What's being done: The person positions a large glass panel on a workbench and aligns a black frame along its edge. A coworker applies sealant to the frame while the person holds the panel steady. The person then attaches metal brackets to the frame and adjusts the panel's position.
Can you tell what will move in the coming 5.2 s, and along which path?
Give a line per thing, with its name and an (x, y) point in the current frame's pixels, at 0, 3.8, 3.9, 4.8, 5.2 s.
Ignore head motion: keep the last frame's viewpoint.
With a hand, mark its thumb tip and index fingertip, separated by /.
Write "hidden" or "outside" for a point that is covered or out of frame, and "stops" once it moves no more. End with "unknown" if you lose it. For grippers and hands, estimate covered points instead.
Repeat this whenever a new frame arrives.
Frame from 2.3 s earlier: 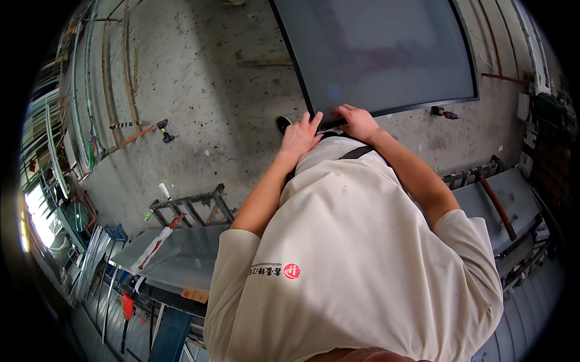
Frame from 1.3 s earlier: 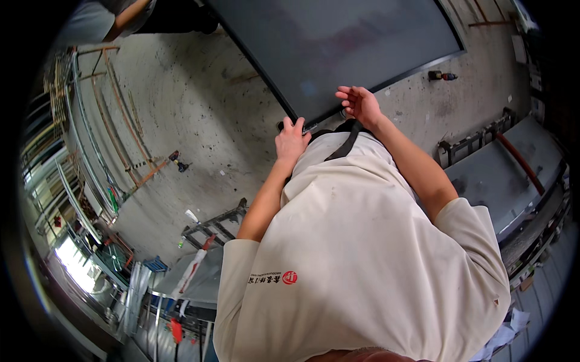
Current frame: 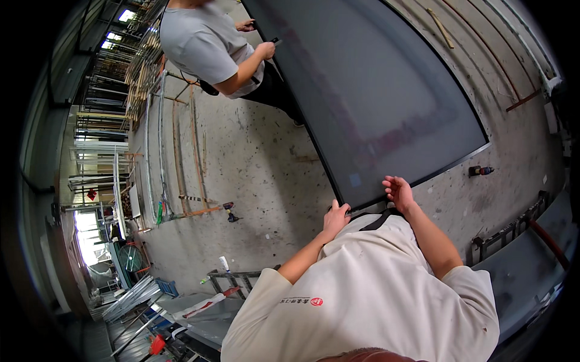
left hand: (349, 217)/(348, 210) (349, 216)/(349, 209) (349, 217)/(349, 210) (310, 216)/(308, 203) (280, 196)/(281, 193)

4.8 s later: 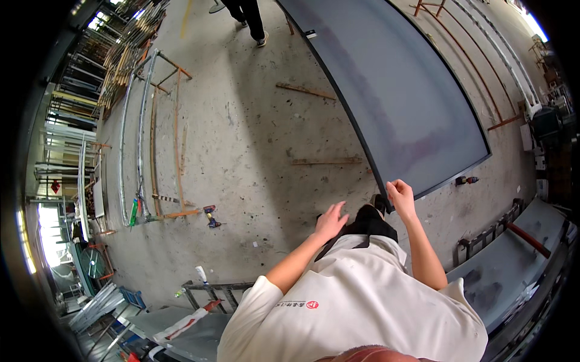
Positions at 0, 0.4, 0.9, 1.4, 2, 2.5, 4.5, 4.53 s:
left hand: (348, 217)/(344, 203) (308, 196)/(307, 193) (269, 142)/(270, 143) (312, 67)/(311, 73) (310, 62)/(312, 71) (310, 62)/(310, 70) (311, 47)/(305, 48) (311, 46)/(307, 46)
right hand: (389, 181)/(389, 191) (367, 171)/(359, 177) (377, 174)/(366, 173) (376, 187)/(367, 186) (323, 93)/(321, 102) (321, 95)/(319, 102) (338, 107)/(343, 110) (337, 108)/(343, 110)

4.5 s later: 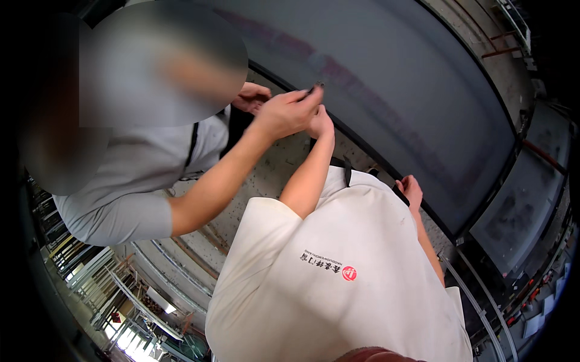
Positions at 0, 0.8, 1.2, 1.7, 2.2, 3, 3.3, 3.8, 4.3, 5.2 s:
large black-framed gray panel: (367, 50) (376, 55) (379, 56) (379, 55) (385, 68) (384, 73) (384, 73) (384, 71) stops
left hand: (326, 103)/(318, 103) (338, 117)/(339, 115) (361, 141)/(353, 142) (374, 145)/(362, 146) (370, 152)/(360, 150) stops
right hand: (399, 182)/(405, 184) (397, 186)/(403, 183) (398, 184)/(409, 169) (401, 187)/(411, 180) stops

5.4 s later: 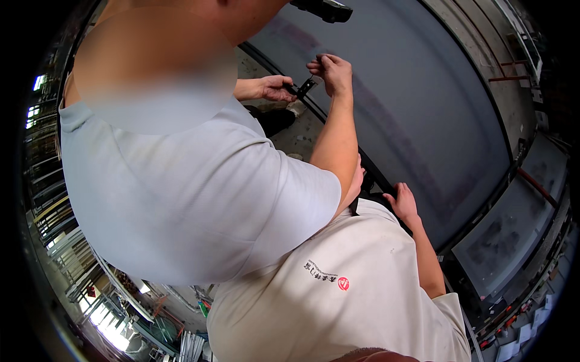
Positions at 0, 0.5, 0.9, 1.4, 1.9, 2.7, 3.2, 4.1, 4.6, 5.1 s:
large black-framed gray panel: (385, 72) (385, 72) (385, 72) (384, 72) (397, 66) (387, 52) (385, 53) (394, 85) (379, 63) (380, 63)
left hand: (357, 155)/(350, 153) (358, 155)/(350, 149) (358, 154)/(350, 149) (357, 153)/(350, 148) (354, 154)/(350, 152) (349, 149)/(342, 144) (352, 149)/(347, 144) (347, 149)/(342, 146) (356, 148)/(354, 142) (358, 145)/(357, 142)

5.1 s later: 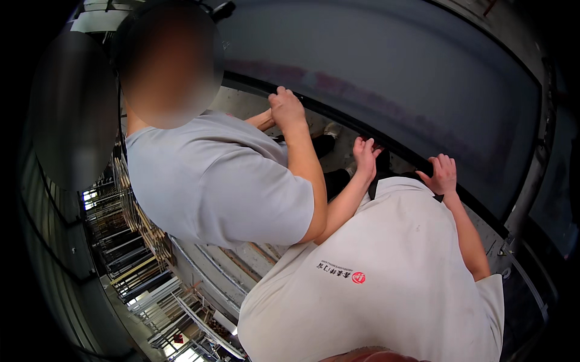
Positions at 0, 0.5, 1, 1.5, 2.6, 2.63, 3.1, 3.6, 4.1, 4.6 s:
large black-framed gray panel: (349, 54) (418, 77) (378, 60) (379, 61) (382, 62) (380, 61) (380, 62) (385, 56) (387, 42) (376, 36)
left hand: (373, 138)/(371, 135) (364, 134)/(361, 130) (375, 139)/(371, 133) (383, 135)/(385, 139) (364, 129)/(392, 130) (364, 128)/(393, 130) (390, 128)/(399, 137) (389, 126)/(397, 133) (388, 122)/(395, 130) (386, 121)/(393, 131)
right hand: (422, 172)/(432, 161) (416, 164)/(427, 155) (420, 159)/(429, 148) (421, 158)/(429, 147) (455, 182)/(459, 169) (455, 183)/(459, 169) (455, 186)/(458, 172) (454, 184)/(457, 172) (452, 176)/(456, 169) (456, 173)/(456, 167)

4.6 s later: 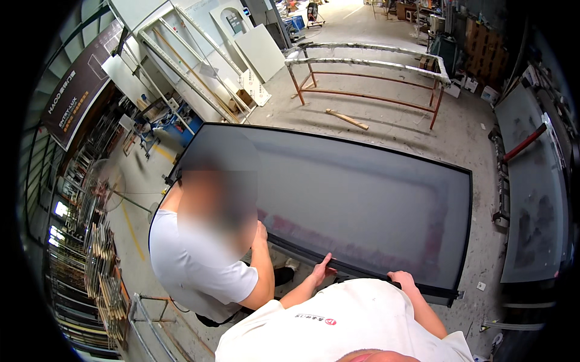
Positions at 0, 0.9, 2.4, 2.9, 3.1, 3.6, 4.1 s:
large black-framed gray panel: (322, 190) (332, 201) (313, 200) stops
left hand: (328, 254)/(336, 261) (317, 272)/(320, 278) (323, 268)/(325, 271) stops

